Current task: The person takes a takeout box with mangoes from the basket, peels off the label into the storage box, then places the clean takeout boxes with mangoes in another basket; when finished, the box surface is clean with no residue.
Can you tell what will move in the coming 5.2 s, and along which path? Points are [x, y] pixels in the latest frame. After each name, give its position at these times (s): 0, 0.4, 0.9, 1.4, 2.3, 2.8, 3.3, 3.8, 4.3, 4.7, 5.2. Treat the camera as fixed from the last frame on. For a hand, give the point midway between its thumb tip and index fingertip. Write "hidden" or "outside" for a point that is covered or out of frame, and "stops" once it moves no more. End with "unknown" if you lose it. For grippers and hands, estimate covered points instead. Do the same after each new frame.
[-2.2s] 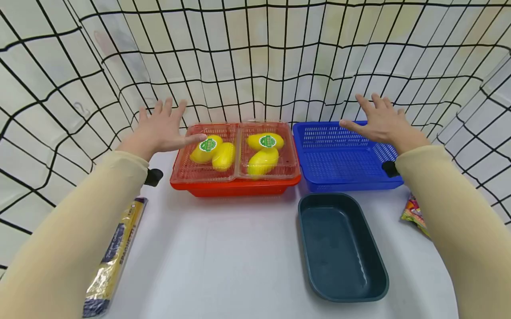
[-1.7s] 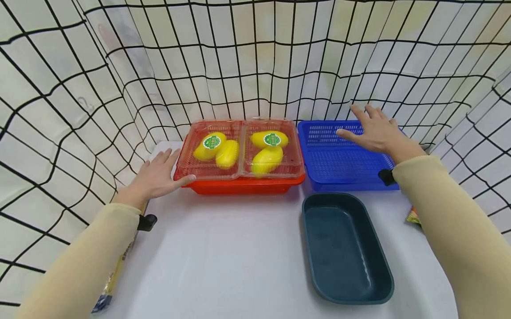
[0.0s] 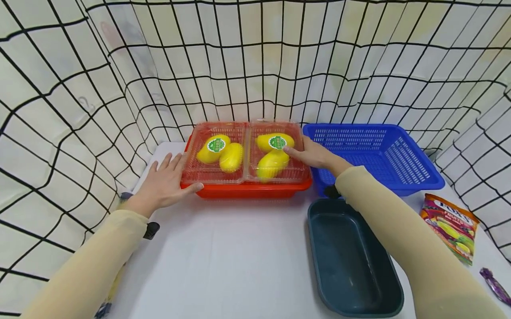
clear plastic box of mangoes: [275, 152] [276, 150] [276, 147] [276, 147] [271, 178] [260, 253] [265, 254] [260, 254] stops
round green and white label: [277, 143] [278, 143] [277, 142] [276, 141] [272, 167] [262, 237] [264, 245] stops
right hand: [277, 144] [282, 139] [281, 130] [278, 133] [278, 157] [266, 223] [268, 234] [269, 236] [276, 233] stops

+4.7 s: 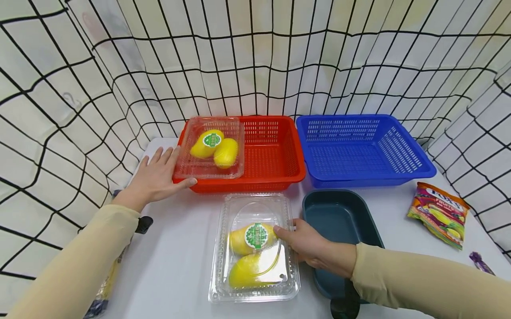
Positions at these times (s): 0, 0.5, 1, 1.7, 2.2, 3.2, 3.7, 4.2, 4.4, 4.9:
round green and white label: [256, 236] [256, 236] [256, 236] [249, 238] [245, 237] [245, 230] [246, 233] stops
left hand: [179, 163] [179, 163] [232, 199] [233, 209] [225, 214] [219, 226] [224, 233] stops
right hand: [271, 226] [269, 226] [271, 227] [258, 222] [251, 211] [260, 234] [264, 236] [253, 228] [240, 230] [226, 232]

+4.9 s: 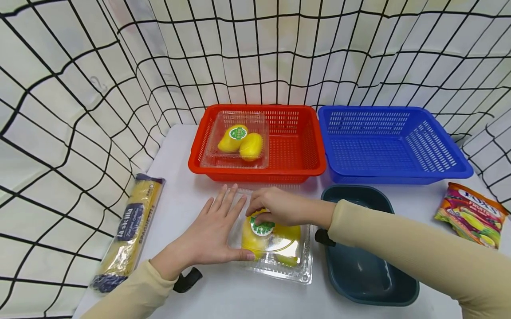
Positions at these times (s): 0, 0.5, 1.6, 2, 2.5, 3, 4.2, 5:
round green and white label: [262, 225] [262, 225] [265, 217] [294, 207] [344, 210] [341, 223] stops
right hand: [242, 221] [243, 224] [250, 209] [284, 194] [333, 203] [335, 216] [334, 212] [310, 196]

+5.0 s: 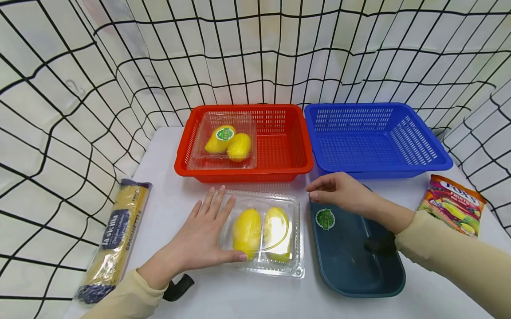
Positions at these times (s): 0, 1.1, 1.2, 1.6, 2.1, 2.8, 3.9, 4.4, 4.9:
clear plastic box of mangoes: [261, 234] [260, 234] [260, 235] [257, 244] [255, 245] [254, 247] [396, 203] [389, 166] [383, 138]
left hand: [231, 224] [221, 216] [221, 215] [225, 214] [223, 206] [219, 199] [308, 161] [319, 153] [318, 152]
right hand: [298, 194] [270, 215] [270, 214] [258, 212] [251, 214] [253, 218] [406, 185] unknown

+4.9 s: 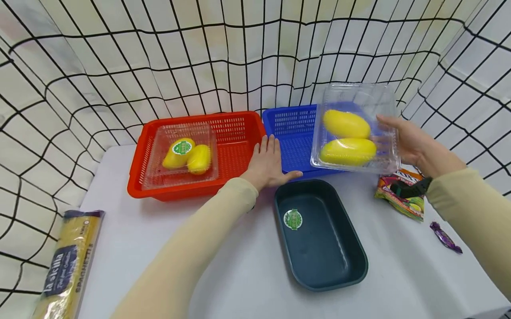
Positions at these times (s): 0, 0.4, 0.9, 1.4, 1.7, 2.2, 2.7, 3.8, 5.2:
clear plastic box of mangoes: [333, 136] [329, 119] [314, 134] [309, 138] stops

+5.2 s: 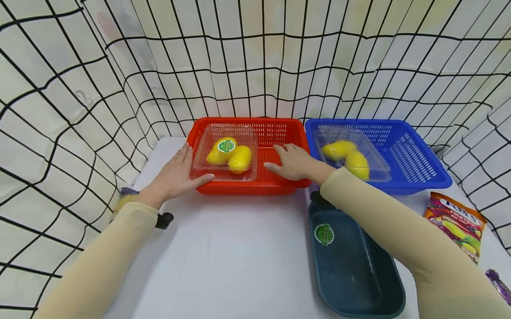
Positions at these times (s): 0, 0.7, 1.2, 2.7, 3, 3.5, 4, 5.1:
clear plastic box of mangoes: [226, 153] [226, 153] [226, 154] [236, 148] [245, 135] [255, 174] [255, 250] [252, 260]
right hand: [260, 156] [238, 132] [236, 144] [243, 134] [253, 124] [263, 157] [261, 222] [267, 238]

